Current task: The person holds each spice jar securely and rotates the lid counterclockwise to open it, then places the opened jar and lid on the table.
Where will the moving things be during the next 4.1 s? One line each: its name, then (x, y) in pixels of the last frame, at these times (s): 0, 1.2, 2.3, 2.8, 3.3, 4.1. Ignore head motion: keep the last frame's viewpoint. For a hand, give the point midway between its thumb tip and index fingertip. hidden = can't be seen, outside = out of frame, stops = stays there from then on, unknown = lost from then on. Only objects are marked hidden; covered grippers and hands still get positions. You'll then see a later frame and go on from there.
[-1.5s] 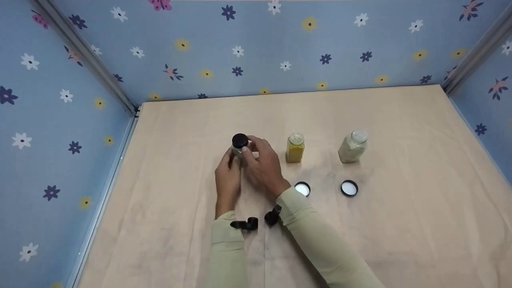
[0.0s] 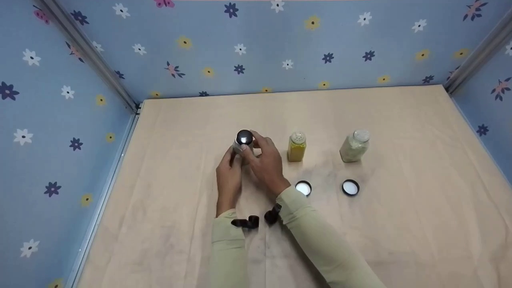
black spice jar lid: (245, 137) (258, 146) (263, 155) (264, 160) (263, 166) (264, 169)
right hand: (241, 134) (254, 145) (257, 154) (258, 158) (259, 162) (258, 164)

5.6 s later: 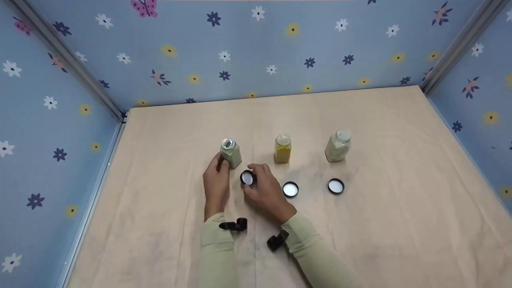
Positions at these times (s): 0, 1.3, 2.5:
black spice jar lid: (248, 178) (245, 189) (239, 190)
right hand: (242, 172) (240, 183) (234, 187)

